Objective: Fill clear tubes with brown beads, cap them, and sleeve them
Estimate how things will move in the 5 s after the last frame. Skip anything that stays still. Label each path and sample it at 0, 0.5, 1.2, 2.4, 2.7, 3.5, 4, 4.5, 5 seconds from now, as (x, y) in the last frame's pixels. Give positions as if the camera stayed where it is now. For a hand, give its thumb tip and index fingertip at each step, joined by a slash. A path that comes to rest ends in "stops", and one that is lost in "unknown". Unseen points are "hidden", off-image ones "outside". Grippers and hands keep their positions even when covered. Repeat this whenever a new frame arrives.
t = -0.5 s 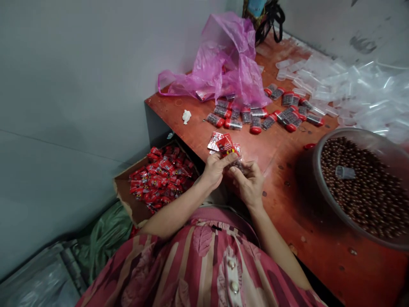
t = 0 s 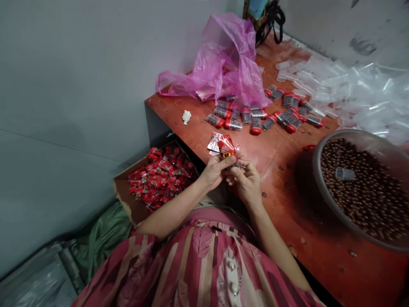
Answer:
bead-filled tube in red sleeve: (229, 153) (211, 157) hidden hidden hidden hidden hidden hidden hidden
clear tube of brown beads: (256, 124) (256, 124) (256, 124) (256, 124) (257, 120) (235, 162) (238, 161) (239, 157) (238, 155)
red tube cap: (256, 131) (256, 131) (256, 131) (256, 131) (256, 129) (235, 150) (238, 149) (238, 144) (237, 141)
red printed sleeve: hidden hidden (225, 140) (229, 145) (225, 148) (221, 142) (231, 142) (235, 138) (235, 139)
left hand: (235, 156)/(241, 156) (208, 158)/(215, 159) (226, 146)/(229, 140) (235, 152)/(229, 162) (231, 148)/(227, 152) (223, 139)/(224, 143) (238, 145)/(235, 147) (241, 147)/(238, 150) (244, 148)/(239, 151)
right hand: (233, 168)/(236, 165) (227, 167)/(233, 163) (241, 158)/(242, 161) (238, 142)/(239, 137) (263, 128)/(253, 120) (240, 160)/(235, 160) (242, 160)/(236, 159) stops

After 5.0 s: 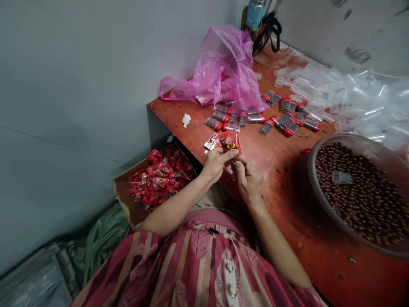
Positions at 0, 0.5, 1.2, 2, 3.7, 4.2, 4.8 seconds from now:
clear tube of brown beads: (234, 157) (234, 160) (235, 160) (235, 158) (229, 161) (226, 161) (230, 158)
red tube cap: (233, 143) (233, 146) (235, 145) (234, 144) (227, 147) (223, 145) (227, 145)
red printed sleeve: (231, 142) (232, 143) (235, 144) (234, 144) (227, 146) (223, 145) (227, 145)
left hand: (239, 151)/(235, 153) (240, 152)/(238, 157) (229, 150)/(233, 161) (228, 153)/(229, 155) (229, 153)/(229, 161) (226, 146)/(223, 150) (229, 151)/(229, 158)

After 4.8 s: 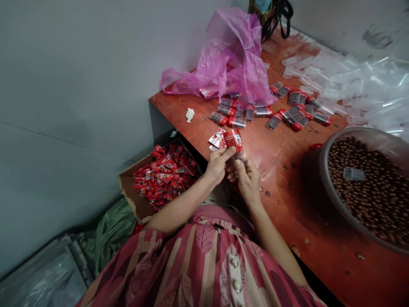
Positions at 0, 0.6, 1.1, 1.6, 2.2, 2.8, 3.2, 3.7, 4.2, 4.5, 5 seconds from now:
red tube cap: (234, 141) (235, 145) (232, 148) (234, 145) (231, 146) (232, 145) (233, 142) (237, 143) (242, 145) (241, 145) (239, 148)
red printed sleeve: (234, 141) (235, 145) (231, 147) (234, 144) (231, 146) (232, 145) (233, 141) (237, 142) (243, 143) (241, 144) (239, 147)
left hand: (236, 147)/(235, 154) (233, 155)/(234, 153) (229, 156)/(230, 160) (235, 156)/(234, 152) (228, 153)/(229, 156) (230, 153)/(230, 154) (235, 147)/(233, 155) (237, 149)/(243, 157) (234, 148)/(234, 147) (233, 153)/(234, 152) (232, 153)/(233, 155)
right hand: (237, 160)/(234, 163) (236, 164)/(236, 163) (235, 165)/(237, 161) (236, 162)/(240, 154) (234, 163)/(237, 154) (237, 160)/(237, 153) (235, 159)/(233, 165) (241, 158)/(236, 167) (238, 161)/(236, 159) (242, 160)/(238, 162) (241, 162)/(238, 166)

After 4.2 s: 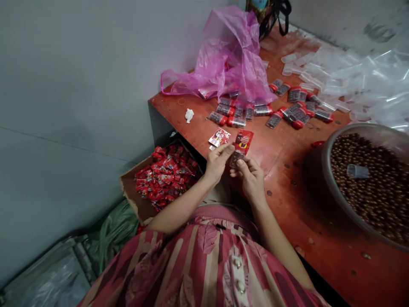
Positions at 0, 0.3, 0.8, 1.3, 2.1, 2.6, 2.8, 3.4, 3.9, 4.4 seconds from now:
clear tube of brown beads: (238, 158) (239, 159) (239, 161) (242, 160) (238, 168) (247, 167) (250, 169) (252, 171) (253, 172) (257, 166)
red tube cap: (242, 144) (240, 145) (239, 147) (244, 146) (238, 156) (245, 155) (246, 158) (246, 160) (247, 162) (253, 157)
red printed sleeve: (243, 142) (240, 143) (238, 146) (244, 145) (238, 152) (243, 151) (244, 153) (245, 150) (246, 154) (250, 154)
left hand: (234, 147)/(234, 147) (233, 153)/(234, 152) (231, 153)/(233, 155) (235, 165)/(237, 165) (237, 149)/(234, 155) (242, 149)/(240, 150) (245, 152)/(240, 154) (246, 151)/(240, 156) (245, 154)/(242, 157) (252, 161)/(244, 159)
right hand: (238, 161)/(237, 159) (242, 160)/(238, 162) (241, 162)/(238, 166) (245, 159)/(245, 166) (236, 163)/(238, 156) (246, 161)/(244, 157) (249, 161)/(244, 157) (251, 162)/(244, 162) (250, 163)/(246, 156) (251, 166)/(249, 154)

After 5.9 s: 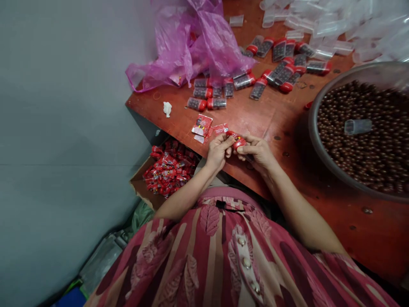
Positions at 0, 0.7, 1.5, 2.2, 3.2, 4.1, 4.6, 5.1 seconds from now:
clear tube of brown beads: (245, 153) (247, 151) (244, 152) (254, 150) (260, 158) stops
red tube cap: (240, 144) (241, 141) (238, 141) (249, 138) (252, 142) stops
red printed sleeve: (236, 141) (237, 137) (236, 135) (224, 126) (243, 131) (235, 134) (217, 121) (212, 112)
left hand: (236, 133)/(231, 141) (238, 134)/(232, 140) (237, 126)/(235, 134) (225, 119)/(223, 124) (237, 142)/(233, 137) (215, 134)/(216, 134) (215, 129)/(212, 129) (253, 158)/(248, 159)
right hand: (236, 150)/(231, 135) (239, 147)/(231, 131) (235, 146)/(229, 133) (242, 145)/(242, 134) (248, 125)/(252, 129) (245, 127)/(248, 131) (264, 132)/(261, 132) (281, 150)/(273, 145)

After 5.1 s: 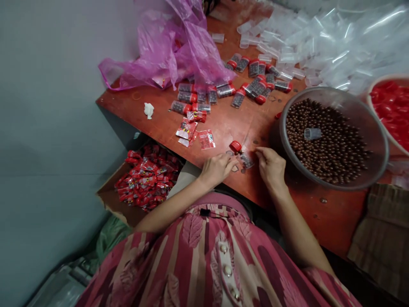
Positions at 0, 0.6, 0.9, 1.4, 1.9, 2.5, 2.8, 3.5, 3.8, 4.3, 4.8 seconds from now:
clear tube of brown beads: (245, 160) (244, 160) (236, 162) (223, 161) (218, 163) (207, 159) (199, 157) (218, 154) (219, 150) (218, 154) (219, 149)
red tube cap: (235, 147) (235, 147) (235, 147) (235, 147) (235, 147) (235, 147) (235, 147) (232, 143) (233, 143) (227, 151) (226, 144)
left hand: (236, 161)/(232, 162) (242, 164)/(242, 164) (236, 165)/(239, 159) (223, 165)/(226, 158) (217, 166)/(220, 160) (206, 163)/(208, 156) (200, 160)/(202, 151) (218, 158)/(221, 151) (220, 156)/(222, 148) (219, 155)/(223, 151) (218, 151)/(221, 142)
right hand: (260, 152)/(252, 149) (251, 159)/(249, 154) (252, 161)/(251, 153) (243, 155)/(239, 150) (235, 158)/(228, 153) (225, 160)/(218, 156) (221, 160)/(214, 159) (235, 138)/(234, 136) (231, 143)/(231, 138) (225, 156)/(225, 151) (222, 149)/(218, 138)

